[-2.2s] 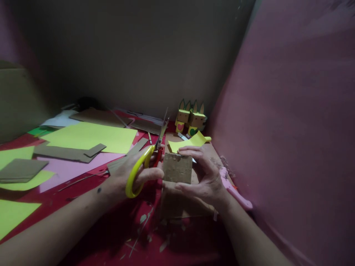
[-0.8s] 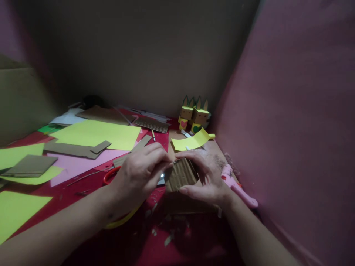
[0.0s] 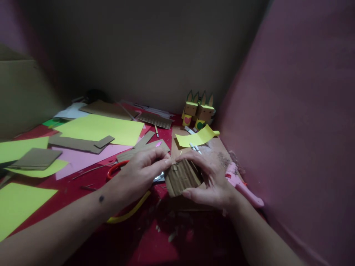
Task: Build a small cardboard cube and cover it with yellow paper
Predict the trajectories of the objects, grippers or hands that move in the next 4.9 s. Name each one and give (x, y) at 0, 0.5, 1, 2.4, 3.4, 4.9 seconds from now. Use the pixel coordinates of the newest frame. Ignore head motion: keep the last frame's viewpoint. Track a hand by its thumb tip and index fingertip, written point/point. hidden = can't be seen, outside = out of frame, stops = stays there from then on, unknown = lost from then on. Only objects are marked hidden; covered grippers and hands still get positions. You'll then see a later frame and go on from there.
small cardboard cube: (183, 178) (187, 168) (181, 161) (180, 156) (180, 158) (176, 159)
left hand: (171, 154)/(163, 167) (159, 140)/(141, 161) (177, 175)/(183, 151) (178, 169)/(179, 146) (166, 163)/(176, 145) (162, 142)/(162, 144)
right hand: (180, 197)/(176, 167) (186, 185)/(187, 151) (178, 186)/(186, 146) (190, 173)/(188, 139) (198, 150)/(200, 145) (180, 176)/(190, 142)

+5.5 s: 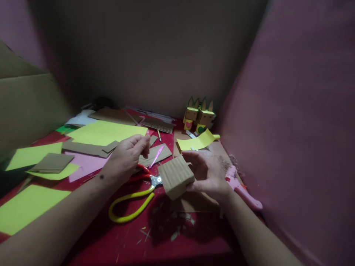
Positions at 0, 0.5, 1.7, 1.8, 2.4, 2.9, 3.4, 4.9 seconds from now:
small cardboard cube: (176, 177) (191, 172) (177, 162) (177, 162) (178, 160) (179, 163) (178, 168) (179, 175)
left hand: (152, 137)/(148, 154) (175, 183)/(179, 153) (180, 170)/(176, 153) (179, 170)/(176, 153) (180, 173)/(175, 151) (170, 153)/(172, 150) (170, 160)/(168, 161) (163, 171)/(168, 175)
right hand: (187, 195)/(184, 155) (201, 155)/(191, 159) (179, 172)/(186, 150) (178, 172)/(185, 150) (180, 168)/(186, 148) (188, 166)/(182, 146) (186, 168)/(178, 148) (183, 176)/(173, 154)

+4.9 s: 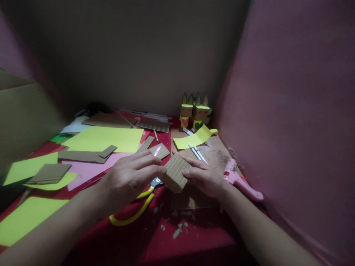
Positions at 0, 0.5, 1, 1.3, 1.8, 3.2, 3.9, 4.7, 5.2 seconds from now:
small cardboard cube: (176, 174) (175, 177) (178, 173) (177, 173) (176, 160) (155, 163) (160, 154) (170, 156) (170, 154)
left hand: (159, 172)/(164, 175) (157, 177)/(168, 180) (160, 168)/(164, 165) (162, 172)/(162, 173) (167, 173)/(166, 148) (141, 172)/(159, 143) (161, 166)/(158, 141) (163, 158)/(162, 147) (164, 162)/(165, 146)
right hand: (180, 174)/(169, 154) (183, 178)/(167, 158) (186, 172)/(171, 153) (184, 173)/(170, 153) (176, 166)/(178, 142) (190, 144)/(196, 159) (185, 141)/(190, 151) (168, 165)/(172, 147) (169, 166)/(168, 144)

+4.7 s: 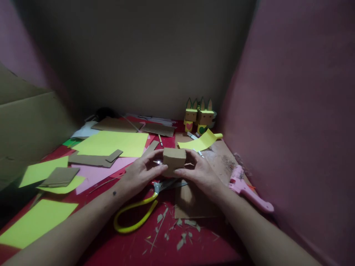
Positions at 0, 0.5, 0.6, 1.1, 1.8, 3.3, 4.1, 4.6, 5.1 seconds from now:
left hand: (168, 164)/(166, 151) (169, 168)/(170, 152) (170, 169)/(170, 151) (166, 168)/(167, 148) (168, 169)/(167, 148) (167, 160)/(165, 154) (166, 161)/(167, 152) (165, 158)/(170, 153) (163, 158)/(169, 152)
right hand: (172, 171)/(176, 153) (174, 172)/(173, 149) (174, 171)/(174, 147) (175, 170)/(177, 143) (175, 171)/(178, 143) (177, 166)/(174, 151) (182, 157)/(176, 149) (181, 161)/(177, 151) (181, 161)/(175, 153)

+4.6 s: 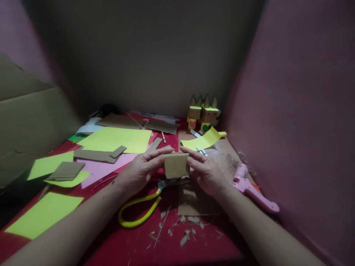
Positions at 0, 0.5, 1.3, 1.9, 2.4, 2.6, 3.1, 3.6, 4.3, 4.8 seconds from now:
small cardboard cube: (177, 166) (177, 165) (175, 157) (173, 157) (174, 158) (175, 158) (175, 158) (178, 151) (179, 154) (181, 153)
left hand: (169, 155)/(174, 150) (167, 155)/(173, 149) (173, 166)/(174, 145) (175, 174)/(176, 147) (175, 174)/(174, 146) (175, 174)/(173, 145) (174, 172)/(170, 142) (177, 172)/(169, 139) (174, 165)/(169, 144) (169, 153)/(168, 151)
right hand: (186, 158)/(180, 148) (186, 158)/(179, 150) (192, 147)/(183, 156) (177, 174)/(183, 145) (177, 175)/(181, 146) (177, 175)/(181, 145) (177, 175)/(180, 145) (180, 166)/(186, 137) (182, 165)/(186, 142) (191, 156)/(187, 148)

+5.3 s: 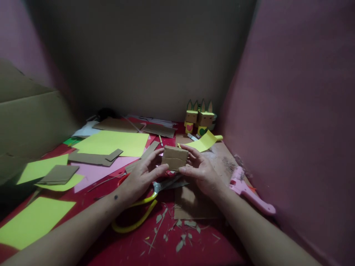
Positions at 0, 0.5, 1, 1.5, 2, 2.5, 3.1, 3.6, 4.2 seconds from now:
left hand: (171, 162)/(168, 149) (172, 162)/(168, 149) (160, 151)/(163, 156) (166, 156)/(165, 157) (170, 162)/(168, 153) (164, 154)/(170, 156) (167, 159)/(168, 152) (169, 165)/(166, 144) (163, 155)/(165, 144)
right hand: (178, 172)/(180, 146) (178, 171)/(179, 147) (179, 169)/(177, 150) (185, 157)/(179, 156) (186, 152)/(176, 161) (184, 154)/(175, 159) (184, 159)/(176, 157) (178, 177)/(179, 146) (181, 166)/(181, 145)

